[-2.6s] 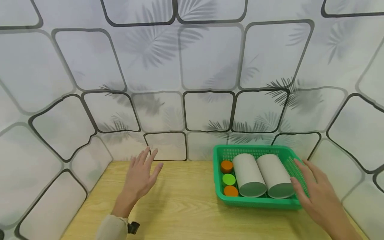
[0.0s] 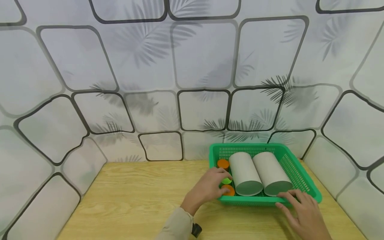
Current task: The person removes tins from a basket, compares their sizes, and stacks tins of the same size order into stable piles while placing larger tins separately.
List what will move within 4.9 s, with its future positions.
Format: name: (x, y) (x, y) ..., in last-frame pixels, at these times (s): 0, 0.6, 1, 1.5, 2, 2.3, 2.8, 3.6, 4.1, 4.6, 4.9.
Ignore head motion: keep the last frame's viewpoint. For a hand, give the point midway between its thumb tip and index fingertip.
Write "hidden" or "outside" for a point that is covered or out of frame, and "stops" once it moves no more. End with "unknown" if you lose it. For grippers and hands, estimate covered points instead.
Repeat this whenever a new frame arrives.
small orange tin: (229, 191) (230, 190) (231, 190) (232, 190) (232, 186) (230, 180) (220, 175) (180, 169) (177, 173) (175, 176) (175, 176)
left hand: (231, 185) (233, 190) (233, 189) (231, 191) (233, 188) (233, 182) (225, 174) (185, 167) (181, 171) (178, 175) (179, 174)

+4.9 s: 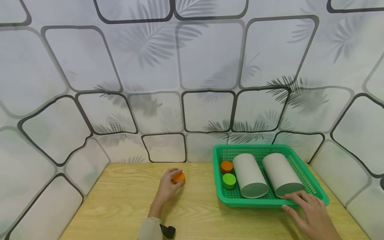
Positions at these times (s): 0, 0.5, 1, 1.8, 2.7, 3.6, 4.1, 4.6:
left hand: (183, 176) (184, 171) (211, 172) (238, 174) (238, 183) (238, 183) (238, 177) (236, 175)

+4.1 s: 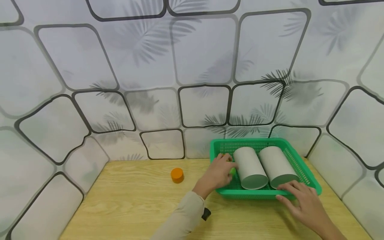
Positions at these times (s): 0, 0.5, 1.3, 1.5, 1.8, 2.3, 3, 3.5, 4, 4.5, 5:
small green tin: (232, 171) (228, 169) (211, 166) (206, 167) (198, 165) (186, 164) (174, 165) (175, 167) stops
left hand: (234, 171) (232, 168) (216, 164) (210, 165) (202, 164) (188, 163) (177, 163) (177, 165) stops

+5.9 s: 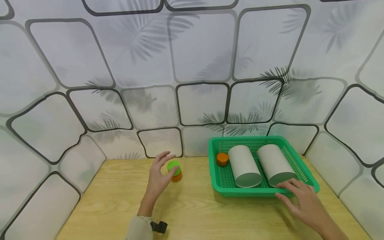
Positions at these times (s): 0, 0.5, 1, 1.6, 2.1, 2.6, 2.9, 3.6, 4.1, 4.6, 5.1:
left hand: (177, 161) (190, 160) (207, 156) (220, 155) (227, 154) (229, 157) (230, 157) (229, 160) (228, 160) (231, 161) (232, 161)

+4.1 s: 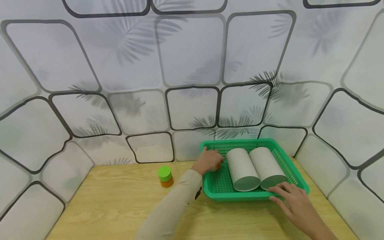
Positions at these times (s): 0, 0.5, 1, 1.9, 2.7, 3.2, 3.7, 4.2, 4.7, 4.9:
small orange tin: (218, 165) (219, 164) (220, 166) (214, 170) (194, 169) (183, 165) (170, 161) (163, 163) stops
left hand: (220, 163) (223, 165) (224, 165) (219, 170) (199, 168) (188, 164) (175, 160) (168, 160) stops

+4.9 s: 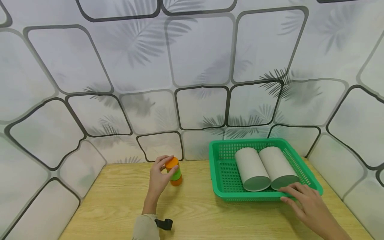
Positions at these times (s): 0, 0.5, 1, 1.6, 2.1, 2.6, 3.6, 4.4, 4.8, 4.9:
left hand: (176, 162) (176, 162) (176, 163) (177, 163) (176, 162) (175, 157) (203, 163) (241, 164) (247, 157) (249, 154)

